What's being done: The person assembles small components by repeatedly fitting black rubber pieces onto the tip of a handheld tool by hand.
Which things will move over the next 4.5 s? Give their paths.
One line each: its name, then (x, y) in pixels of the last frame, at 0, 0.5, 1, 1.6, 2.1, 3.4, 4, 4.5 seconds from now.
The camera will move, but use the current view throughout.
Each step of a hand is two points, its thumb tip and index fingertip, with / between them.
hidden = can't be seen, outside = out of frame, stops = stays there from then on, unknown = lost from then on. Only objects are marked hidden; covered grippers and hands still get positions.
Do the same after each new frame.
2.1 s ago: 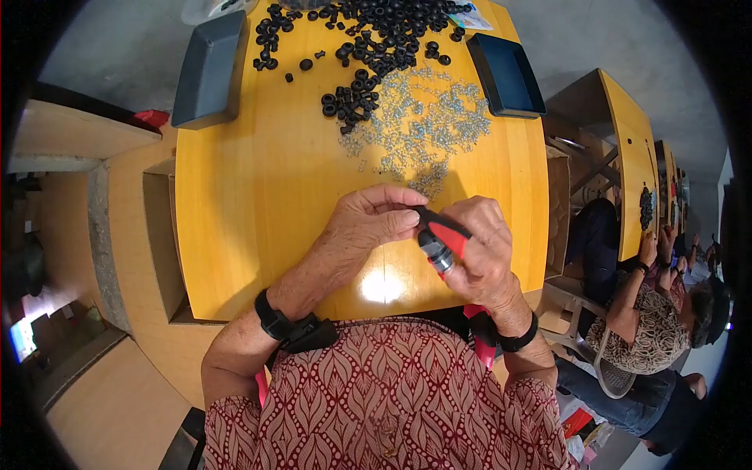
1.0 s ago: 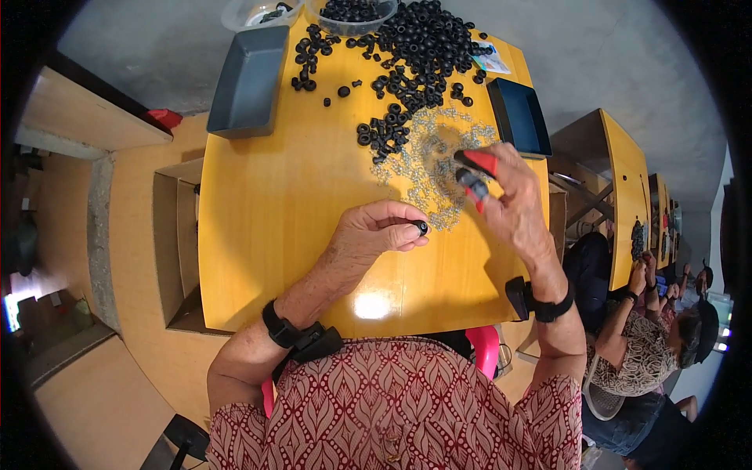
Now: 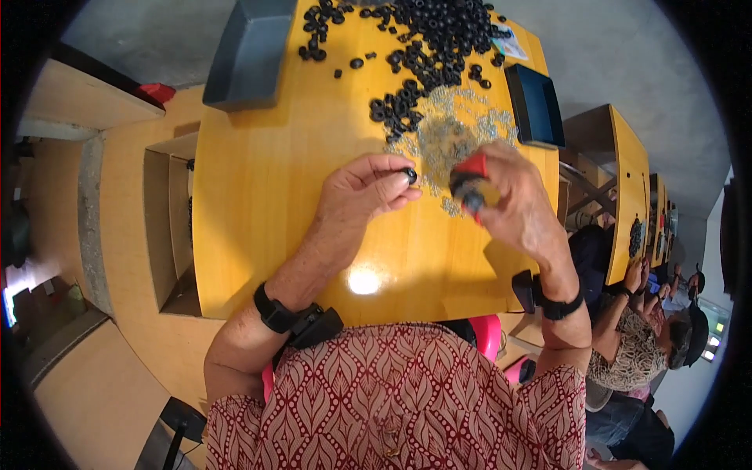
red and black hand pliers: (472, 186) (460, 235) (458, 245) (458, 236) (464, 239) (493, 240) (478, 241) (464, 246)
small black rubber piece: (408, 175) (408, 178) (421, 198) (436, 203) (439, 201) (451, 223) (447, 228) (436, 231)
left hand: (399, 177)/(407, 165) (402, 178)/(408, 166) (414, 201)/(420, 187) (434, 213)/(435, 192) (437, 206)/(438, 191) (446, 222)/(452, 210) (445, 228)/(450, 214) (434, 230)/(437, 220)
right hand: (467, 198)/(465, 179) (455, 243)/(456, 226) (453, 251)/(457, 233) (449, 242)/(459, 226) (452, 244)/(463, 222) (479, 244)/(484, 223) (474, 249)/(473, 225) (458, 250)/(458, 232)

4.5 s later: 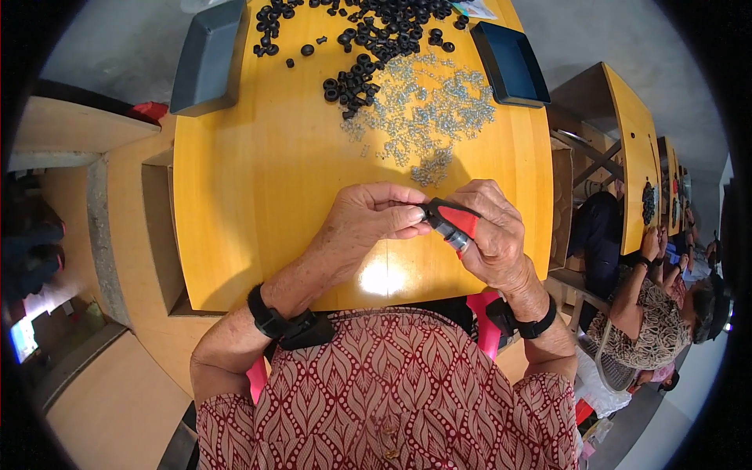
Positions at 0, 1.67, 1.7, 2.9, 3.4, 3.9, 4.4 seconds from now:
red and black hand pliers: (452, 223) (455, 230) (455, 228) (438, 226) stops
left hand: (417, 210)/(422, 200) (420, 225)/(427, 212) (421, 224)/(427, 211) (421, 206)/(426, 207) (422, 211)/(427, 210) (416, 217)/(422, 211) (417, 217)/(420, 210)
right hand: (447, 229)/(442, 208) (452, 237)/(443, 216) (452, 237)/(441, 216) (427, 230)/(442, 204) stops

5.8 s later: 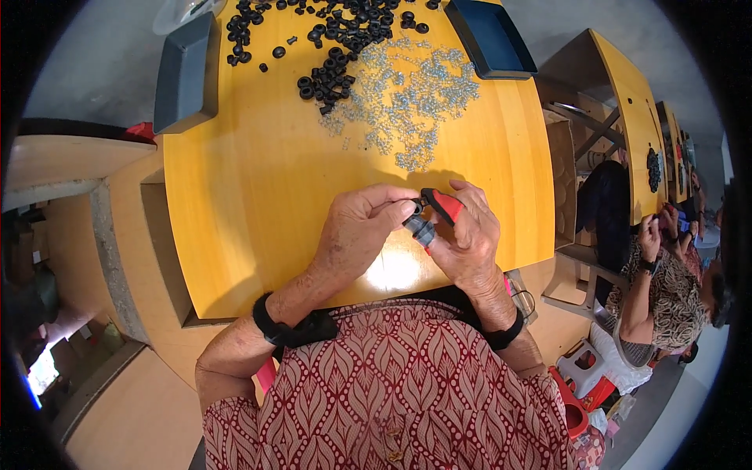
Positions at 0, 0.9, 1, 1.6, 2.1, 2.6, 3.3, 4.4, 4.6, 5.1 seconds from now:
red and black hand pliers: (434, 217) (432, 221) (430, 220) (430, 216) (428, 223) (421, 230) (413, 241) (429, 207) (426, 213) (406, 242)
small black rubber piece: (417, 206) (422, 210) (421, 209) (421, 208) (414, 214) (405, 224) hidden (415, 199) (416, 205) hidden
left hand: (407, 207)/(415, 199) (417, 206)/(418, 185) (417, 206)/(417, 183) (415, 202)/(413, 177) (407, 219)/(407, 213) (418, 181)/(415, 169) (427, 183)/(441, 191) (411, 204)/(412, 198) (411, 205)/(411, 201) (431, 178)/(445, 170)
right hand: (414, 220)/(430, 195) (420, 224)/(433, 198) (416, 225)/(430, 199) (414, 224)/(429, 193) (418, 234)/(427, 203) (406, 234)/(419, 210) (402, 246)/(416, 237) (418, 222)/(439, 207) (416, 223)/(434, 208) (399, 249)/(415, 233)

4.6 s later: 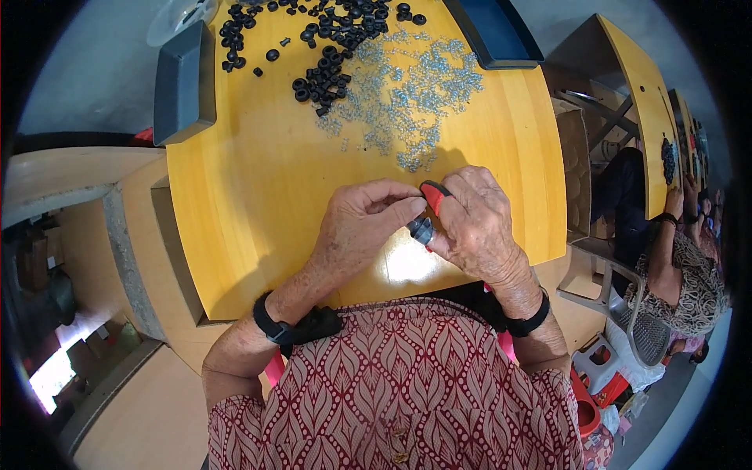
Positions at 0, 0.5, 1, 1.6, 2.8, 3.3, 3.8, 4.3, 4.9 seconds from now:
red and black hand pliers: (431, 210) (411, 241) (412, 266) (436, 210) (459, 236) (459, 219) (456, 226) (460, 222) (457, 230)
small black rubber piece: (421, 202) hidden hidden (418, 203) (424, 231) (419, 201) (419, 200) (419, 195) (422, 201)
left hand: (416, 203)/(416, 198) (432, 175)/(449, 166) (449, 207)/(453, 170) (423, 214)/(424, 198) (423, 241)/(430, 230) (415, 212)/(423, 197) (418, 216)/(422, 189) (420, 212)/(423, 184) (423, 219)/(426, 194)
right hand: (422, 221)/(439, 205) (405, 247)/(420, 231) (404, 259)/(409, 241) (427, 220)/(435, 189) (446, 251)/(442, 232) (437, 228)/(440, 204) (438, 229)/(439, 209) (435, 226)/(445, 203) (439, 232)/(446, 210)

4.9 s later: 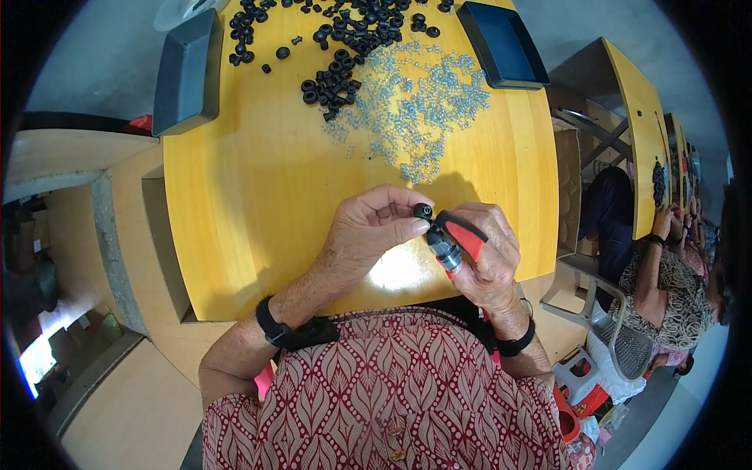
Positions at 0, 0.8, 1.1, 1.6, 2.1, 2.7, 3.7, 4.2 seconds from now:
red and black hand pliers: (454, 242) (479, 235) (480, 235) (473, 235) (465, 238) (453, 234) (440, 232) (447, 230)
small black rubber piece: (422, 211) (427, 216) (433, 222) (434, 227) (430, 228) (431, 219) (427, 218) (435, 220)
left hand: (421, 230)/(426, 205) (423, 227)/(431, 210) (426, 230)/(437, 217) (429, 233)/(437, 222) (428, 234)/(437, 225) (427, 222)/(434, 214) (428, 224)/(430, 219) (430, 226)/(432, 220)
right hand: (436, 243)/(445, 223) (453, 236)/(463, 214) (462, 235)/(467, 214) (467, 246)/(463, 217) (458, 247)/(451, 221) (436, 239)/(445, 208) (430, 244)/(446, 217) (437, 244)/(449, 209)

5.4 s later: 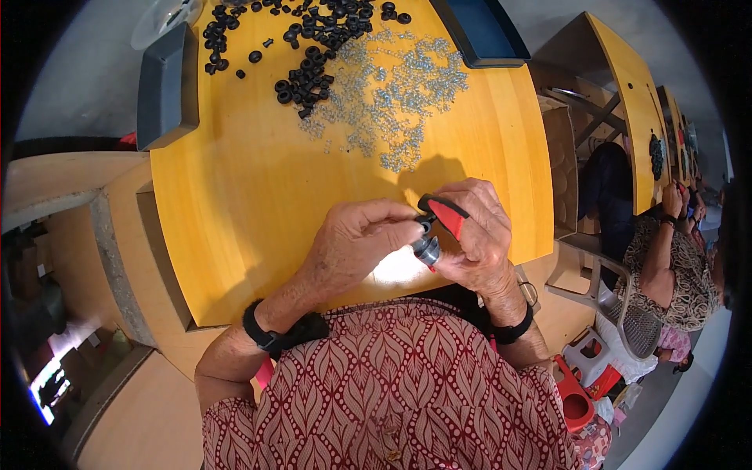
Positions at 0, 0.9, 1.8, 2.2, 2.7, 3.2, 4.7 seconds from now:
red and black hand pliers: (439, 227) (432, 227) (426, 218) (424, 217) (422, 218) (418, 220) (408, 223)
small black rubber piece: (422, 222) (412, 216) (411, 208) (408, 204) (408, 211) (406, 212) (396, 218)
left hand: (414, 228)/(416, 226) (405, 221)/(410, 214) (403, 210)/(407, 203) (400, 209)/(401, 200) (400, 213)/(400, 207) (405, 217)/(407, 209) (403, 163)/(426, 166)
right hand: (419, 233)/(432, 205) (422, 237)/(425, 203) (414, 224)/(429, 205) (413, 227)/(424, 199) (404, 223)/(420, 200) (401, 226)/(416, 201) (391, 225)/(402, 201)

